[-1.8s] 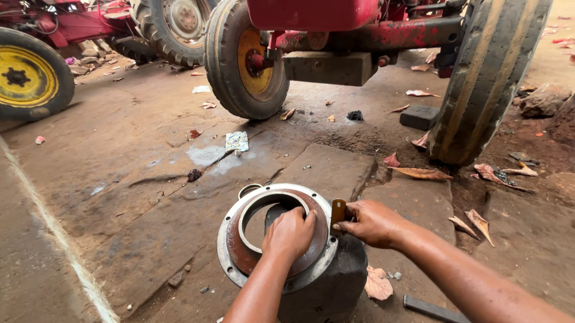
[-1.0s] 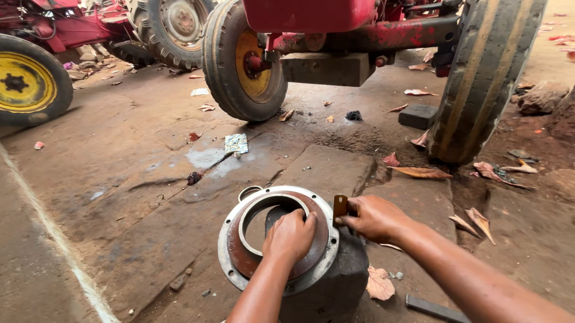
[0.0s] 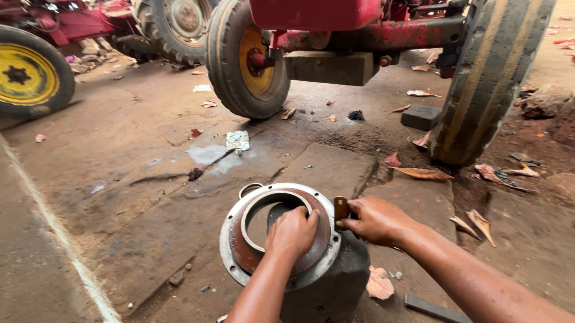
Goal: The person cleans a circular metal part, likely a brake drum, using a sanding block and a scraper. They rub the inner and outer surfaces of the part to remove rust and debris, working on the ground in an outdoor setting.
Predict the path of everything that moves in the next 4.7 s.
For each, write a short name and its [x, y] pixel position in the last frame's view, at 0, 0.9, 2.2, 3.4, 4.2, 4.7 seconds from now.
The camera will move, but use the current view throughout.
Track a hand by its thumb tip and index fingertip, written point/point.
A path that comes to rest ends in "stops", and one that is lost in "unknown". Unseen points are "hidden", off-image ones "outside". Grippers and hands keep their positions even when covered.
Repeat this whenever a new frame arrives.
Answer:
flat amber scraper blade: [341, 210] [335, 194] [333, 195] [352, 211] [366, 208] [347, 209]
left hand: [316, 210]/[306, 218] [315, 210]/[305, 217] [314, 211]/[305, 219] [317, 205]/[307, 215] [312, 194]/[303, 207] [322, 209]/[306, 214]
right hand: [341, 226]/[343, 222] [336, 209]/[340, 203] [330, 209]/[333, 203] [346, 220]/[354, 221] [360, 212]/[358, 220] [342, 219]/[346, 213]

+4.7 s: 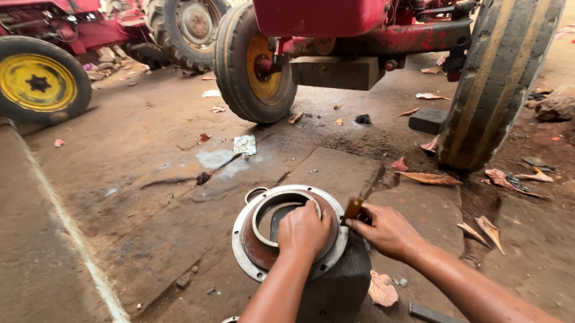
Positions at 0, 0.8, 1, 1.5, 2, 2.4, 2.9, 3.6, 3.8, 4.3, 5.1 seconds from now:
flat amber scraper blade: [352, 210] [354, 221] [360, 214] [359, 217] [355, 220] [358, 218] [346, 235] [341, 238] [340, 245] [348, 237] [359, 226]
left hand: [327, 211]/[313, 215] [336, 218]/[315, 221] stops
right hand: [347, 220]/[352, 214] [353, 234]/[353, 229] [357, 228]/[359, 225] [353, 231]/[362, 230] [348, 236]/[356, 238] [350, 236]/[351, 231] [343, 248]/[340, 238] [344, 252]/[339, 244] [343, 253]/[340, 243] [344, 259]/[343, 251] [350, 244]/[357, 240]

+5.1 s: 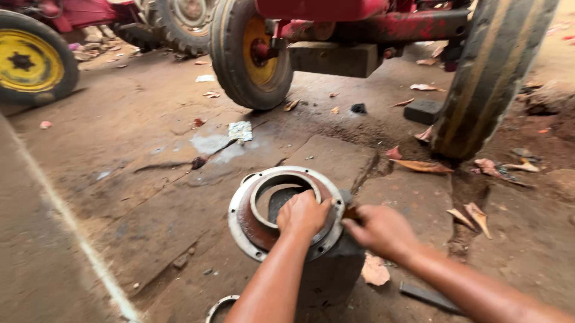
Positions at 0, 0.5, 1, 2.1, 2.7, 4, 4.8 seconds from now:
flat amber scraper blade: [350, 213] [344, 192] [337, 195] [343, 190] [340, 191] [351, 195] [337, 197]
right hand: [341, 230]/[348, 226] [340, 202]/[342, 200] [335, 206]/[336, 200] [336, 203]/[340, 197] [336, 203]/[342, 199] [343, 210]/[346, 208] [335, 211]/[340, 210]

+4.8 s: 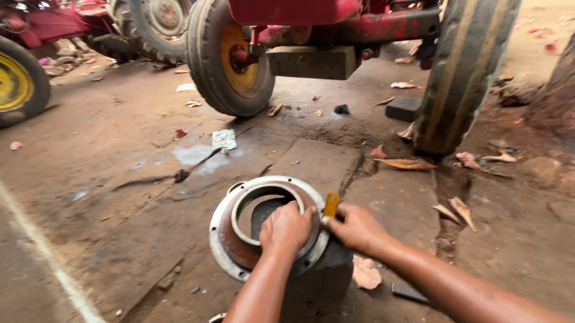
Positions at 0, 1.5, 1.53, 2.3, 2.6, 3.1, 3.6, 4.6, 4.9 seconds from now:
flat amber scraper blade: [331, 206] [342, 209] [341, 212] [334, 192] [319, 181] [331, 199] [331, 227] [343, 208] [326, 242]
right hand: [329, 221]/[335, 219] [334, 222]/[342, 230] [334, 223]/[343, 231] [329, 204]/[334, 205] [318, 194]/[324, 193] [324, 210]/[328, 208] [326, 230]/[329, 225] [341, 219]/[344, 213] [320, 255]/[316, 246]

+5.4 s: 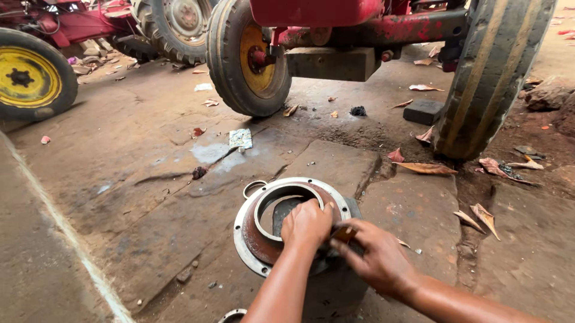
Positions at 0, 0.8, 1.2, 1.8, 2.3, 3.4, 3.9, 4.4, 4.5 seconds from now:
flat amber scraper blade: [343, 235] [367, 206] [370, 205] [366, 201] [356, 222] [354, 215] [355, 213] [357, 223] [357, 223]
left hand: [328, 203]/[314, 209] [306, 238]/[290, 243] [337, 222]/[323, 231] [335, 222]/[319, 231] [335, 223]/[316, 230] [331, 220]/[311, 228] stops
right hand: [331, 244]/[330, 234] [360, 214]/[370, 226] [364, 208]/[358, 216] [359, 213]/[362, 213] [356, 232]/[358, 223] [348, 228]/[349, 220] [347, 233]/[347, 223] [357, 232]/[356, 224] [358, 233]/[357, 225]

